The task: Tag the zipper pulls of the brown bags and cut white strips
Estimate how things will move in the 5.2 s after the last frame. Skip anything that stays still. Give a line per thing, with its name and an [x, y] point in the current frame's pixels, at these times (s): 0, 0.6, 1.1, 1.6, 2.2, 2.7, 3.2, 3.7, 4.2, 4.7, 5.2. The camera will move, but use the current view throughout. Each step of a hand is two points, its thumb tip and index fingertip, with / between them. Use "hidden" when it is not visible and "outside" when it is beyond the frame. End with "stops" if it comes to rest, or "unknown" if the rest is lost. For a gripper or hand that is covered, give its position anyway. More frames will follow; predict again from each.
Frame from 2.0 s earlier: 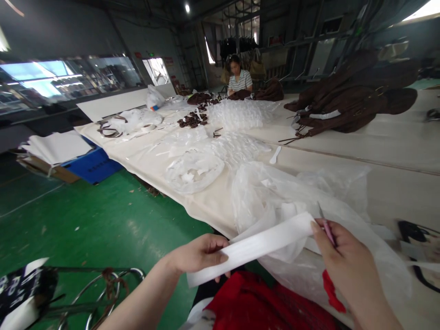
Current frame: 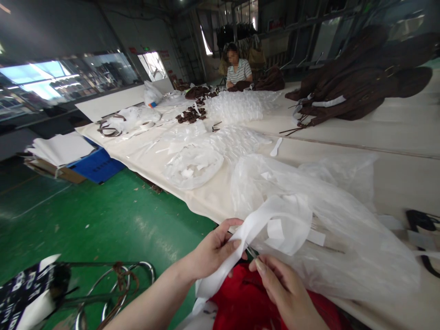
white fabric strip: [239, 240] [242, 235] [241, 232] [241, 231] [243, 235] [243, 235] [241, 236] [241, 235] [242, 238] [242, 240] [234, 229]
red-handled scissors: [254, 257] [257, 255] [256, 252] [254, 250] [255, 249] [252, 248] [252, 247] [254, 247] [254, 245] [253, 244] [279, 235]
left hand: [243, 242]/[243, 228] [241, 237]/[240, 231] [241, 236]/[239, 234] [241, 234]/[239, 235] [241, 240]/[242, 238] [244, 242]/[247, 244] [247, 240]/[252, 246] [245, 238]/[249, 241] [250, 243]/[254, 248] [253, 244]/[254, 248] [237, 229]/[238, 218]
right hand: [259, 261]/[252, 274] [259, 259]/[251, 272] [257, 256]/[255, 271] [259, 249]/[249, 264] [257, 251]/[249, 263] [255, 248]/[247, 265] [257, 247]/[249, 264] [259, 247]/[251, 263] [256, 243]/[250, 262] [253, 239]/[256, 260] [280, 225]/[269, 240]

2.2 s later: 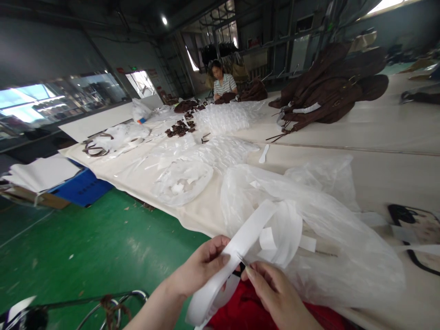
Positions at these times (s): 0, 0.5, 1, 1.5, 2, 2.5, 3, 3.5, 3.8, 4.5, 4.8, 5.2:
white fabric strip: [234, 251] [233, 252] [230, 254] [231, 253] [232, 256] [232, 258] [224, 246] [219, 241] [220, 240] [226, 249] stops
red-handled scissors: [247, 265] [244, 265] [245, 263] [247, 263] [246, 261] [245, 260] [270, 247] [253, 263] [248, 265] [243, 261] stops
left hand: [231, 258]/[234, 255] [234, 260]/[238, 261] [236, 258]/[243, 263] [234, 256]/[241, 257] [239, 261]/[245, 265] [242, 262]/[245, 265] [225, 247]/[228, 233] [216, 244]/[220, 241] [218, 243]/[221, 242] [226, 252]/[232, 251] [227, 254]/[232, 255] [229, 256]/[234, 256]
right hand: [249, 267]/[243, 282] [246, 265]/[241, 284] [249, 263]/[243, 282] [250, 262]/[245, 282] [247, 258]/[244, 280] [244, 255]/[249, 278] [270, 236]/[261, 253] [254, 255]/[248, 277] [250, 257]/[247, 282] [244, 260]/[244, 283] stops

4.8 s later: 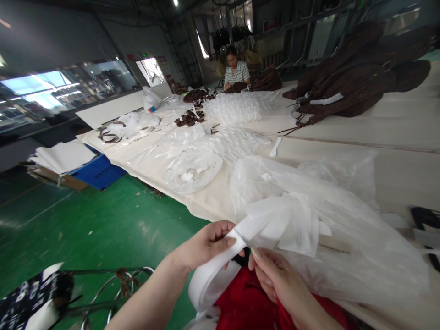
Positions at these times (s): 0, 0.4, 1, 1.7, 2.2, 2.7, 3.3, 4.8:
white fabric strip: [236, 238] [237, 239] [240, 239] [241, 238] [240, 234] [234, 229] [238, 234] [240, 245]
left hand: [238, 241]/[242, 242] [241, 243]/[244, 243] [243, 241]/[245, 243] [243, 241]/[246, 242] [242, 240]/[245, 233] [232, 233]/[237, 233] [234, 235]/[239, 231] [244, 251]/[250, 252]

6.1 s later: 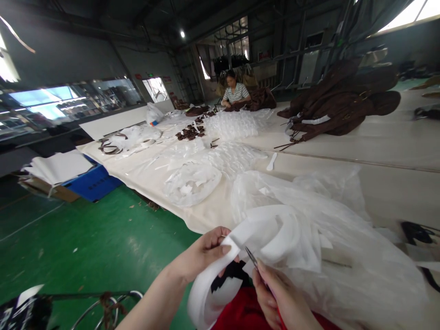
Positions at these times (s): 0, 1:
white fabric strip: [232, 245] [235, 253]
left hand: [232, 247]/[234, 243] [234, 256]/[240, 250]

